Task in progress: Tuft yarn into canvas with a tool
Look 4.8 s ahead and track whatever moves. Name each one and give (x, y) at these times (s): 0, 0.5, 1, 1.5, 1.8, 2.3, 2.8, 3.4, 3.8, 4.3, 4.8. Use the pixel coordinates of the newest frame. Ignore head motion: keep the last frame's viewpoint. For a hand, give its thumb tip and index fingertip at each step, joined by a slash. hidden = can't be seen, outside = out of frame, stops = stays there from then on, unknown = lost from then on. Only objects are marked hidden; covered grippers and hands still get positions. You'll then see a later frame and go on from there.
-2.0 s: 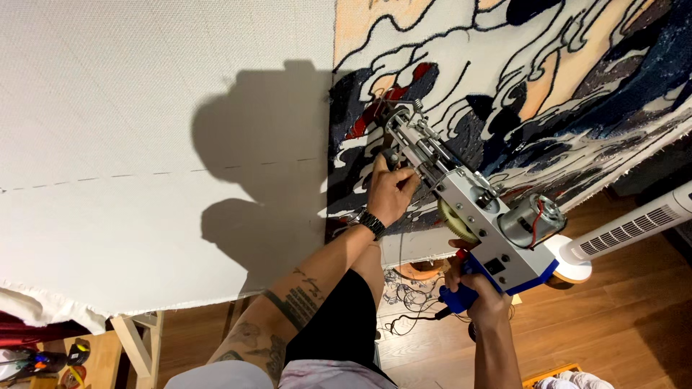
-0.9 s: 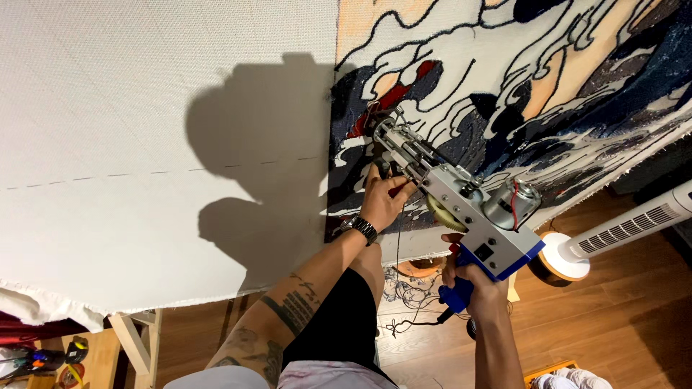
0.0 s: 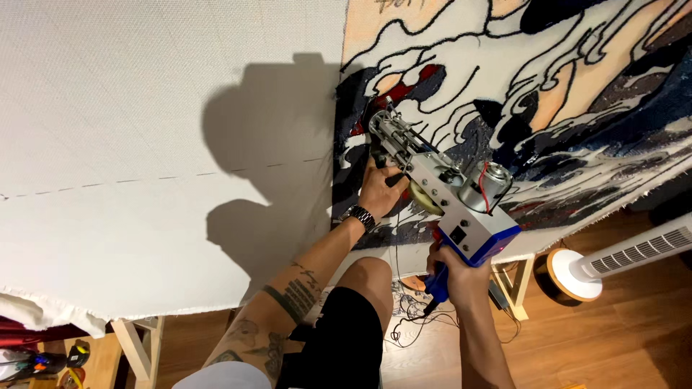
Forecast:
silver and blue tufting gun: (438, 189) (430, 186) (432, 184) (434, 192) (440, 191) (457, 211) (480, 225) (464, 214) (458, 206) (439, 188) (435, 187)
left hand: (404, 179)/(400, 173) (400, 173)/(391, 165) (403, 170)/(392, 160) (405, 173)/(391, 166) (407, 169)/(389, 149) (409, 180)/(402, 172) (424, 186)/(418, 197) (413, 192)/(409, 207) (414, 191)/(413, 189) (408, 173)/(398, 166) (408, 170)/(399, 160)
right hand: (433, 249)/(435, 249) (422, 242)/(423, 245) (425, 243)/(426, 231) (424, 247)/(423, 250) (430, 249)/(431, 247) (454, 277)/(450, 245) (476, 302)/(472, 262) (464, 291)/(453, 256) (460, 279)/(458, 247) (433, 253)/(434, 240) (429, 251)/(428, 236)

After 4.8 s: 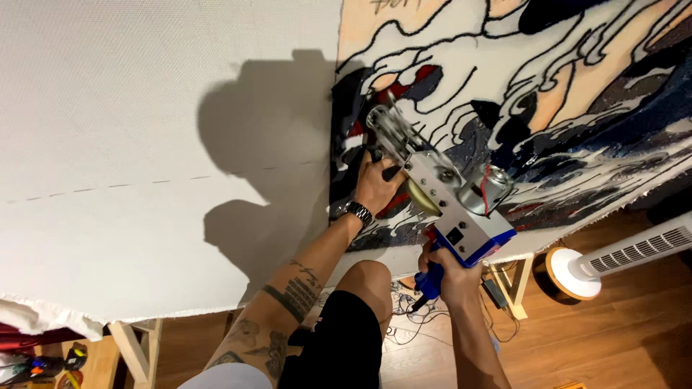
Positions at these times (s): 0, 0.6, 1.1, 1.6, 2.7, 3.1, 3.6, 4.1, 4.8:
silver and blue tufting gun: (434, 188) (452, 195) (487, 226) (468, 212) (449, 189) (454, 199) (464, 209) (461, 203) (438, 197)
left hand: (407, 171)/(397, 161) (412, 172)/(407, 171) (427, 189)/(425, 194) (419, 191)/(409, 204) (410, 176)/(397, 194) (414, 178)/(408, 185) (418, 191)/(412, 191) (417, 188)/(403, 198) (403, 182)/(399, 174)
right hand: (428, 253)/(426, 238) (452, 267)/(447, 245) (483, 303)/(468, 264) (472, 290)/(470, 257) (446, 261)/(440, 236) (453, 270)/(445, 239) (469, 283)/(465, 251) (462, 277)/(454, 246) (440, 261)/(457, 248)

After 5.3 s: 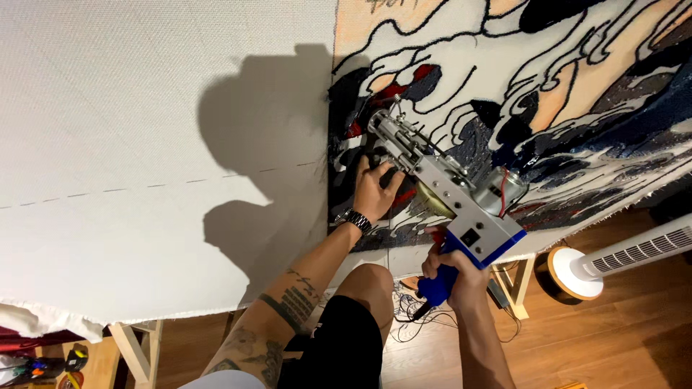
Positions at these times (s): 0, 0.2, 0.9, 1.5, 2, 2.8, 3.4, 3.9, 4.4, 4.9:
silver and blue tufting gun: (443, 191) (435, 191) (432, 198) (444, 204) (469, 230) (471, 233) (455, 210) (440, 196) (435, 190) (452, 198)
left hand: (401, 173)/(391, 163) (403, 175)/(393, 165) (397, 176)/(384, 158) (409, 176)/(391, 159) (413, 194)/(407, 189) (419, 201)/(412, 214) (412, 189)/(407, 188) (406, 179)/(398, 174) (407, 171)/(393, 162) (408, 176)/(402, 170)
right hand: (436, 257)/(434, 248) (433, 256)/(433, 261) (421, 256)/(421, 259) (433, 266)/(433, 255) (464, 307)/(450, 271) (463, 315)/(451, 279) (451, 291)/(443, 260) (435, 267)/(436, 241) (424, 262)/(421, 245) (439, 272)/(434, 254)

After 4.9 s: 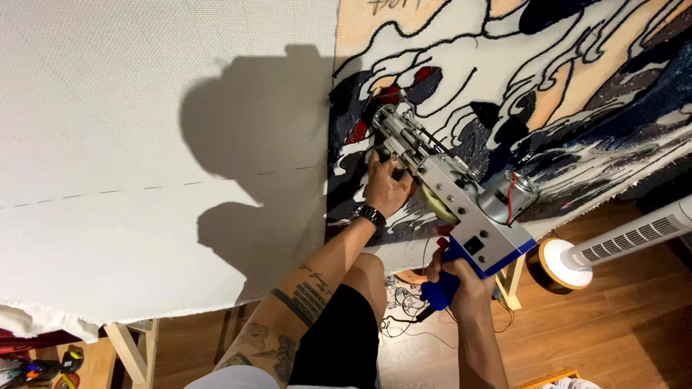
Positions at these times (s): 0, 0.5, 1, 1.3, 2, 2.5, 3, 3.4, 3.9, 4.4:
silver and blue tufting gun: (451, 193) (488, 228) (475, 221) (467, 213) (443, 189) (439, 184) (455, 195) (480, 226) (475, 223) (468, 212)
left hand: (406, 172)/(400, 166) (430, 193)/(424, 189) (418, 193)/(407, 207) (416, 190)/(411, 200) (407, 169)/(385, 148) (408, 165)/(398, 153) (407, 170)/(399, 161) (421, 193)/(417, 193) (420, 196)/(412, 207) (416, 188)/(410, 200)
right hand: (442, 267)/(437, 250) (483, 306)/(464, 273) (470, 300)/(453, 265) (467, 294)/(457, 260) (440, 262)/(440, 251) (430, 258)/(427, 238) (444, 272)/(441, 251) (474, 307)/(468, 265) (476, 310)/(466, 273) (469, 294)/(456, 256)

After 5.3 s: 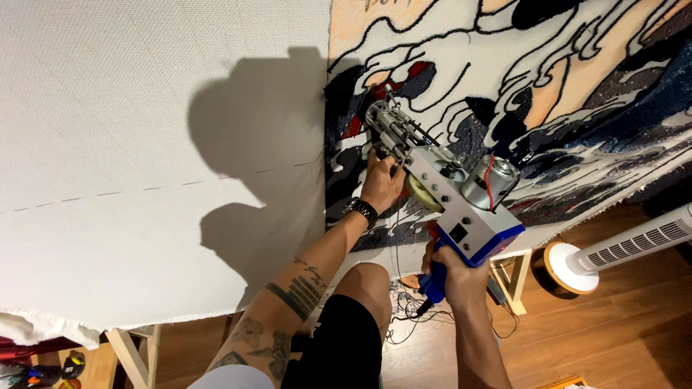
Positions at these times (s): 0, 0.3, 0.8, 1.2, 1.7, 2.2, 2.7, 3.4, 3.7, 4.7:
silver and blue tufting gun: (437, 183) (431, 182) (443, 178) (450, 166) (469, 186) (482, 218) (511, 225) (486, 220) (484, 218) (455, 184)
left hand: (402, 158)/(396, 179) (395, 157)/(389, 178) (403, 156)/(385, 137) (414, 146)/(403, 148) (416, 163)/(405, 171) (422, 180)/(413, 168) (443, 183)/(437, 176) (427, 203)/(426, 198) (425, 205)/(425, 201) (419, 179)/(414, 172)
right hand: (431, 255)/(428, 242) (426, 253)/(421, 237) (433, 246)/(429, 237) (440, 242)/(436, 227) (461, 265)/(451, 244) (480, 305)/(467, 260) (500, 316)/(488, 269) (489, 305)/(471, 259) (487, 299)/(470, 257) (449, 257)/(449, 244)

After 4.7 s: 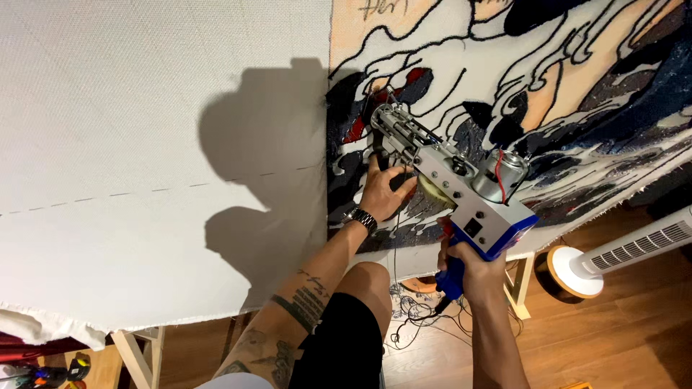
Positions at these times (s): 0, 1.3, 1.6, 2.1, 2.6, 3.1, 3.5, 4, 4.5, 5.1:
silver and blue tufting gun: (451, 180) (467, 171) (478, 184) (517, 217) (493, 216) (482, 207) (478, 199) (460, 187) (451, 179) (454, 172)
left hand: (416, 177)/(412, 170) (422, 159)/(413, 141) (419, 160)/(411, 152) (444, 184)/(445, 182) (430, 198)/(434, 195) (422, 194)/(430, 189) (424, 186)/(427, 190) (415, 173)/(411, 183) (407, 164)/(401, 161) (415, 154)/(403, 142)
right hand: (444, 249)/(444, 236) (461, 248)/(451, 223) (477, 261)/(467, 235) (514, 304)/(498, 263) (500, 299)/(480, 257) (489, 284)/(471, 245) (486, 275)/(476, 241) (454, 262)/(451, 250) (448, 251)/(439, 232) (453, 246)/(444, 224)

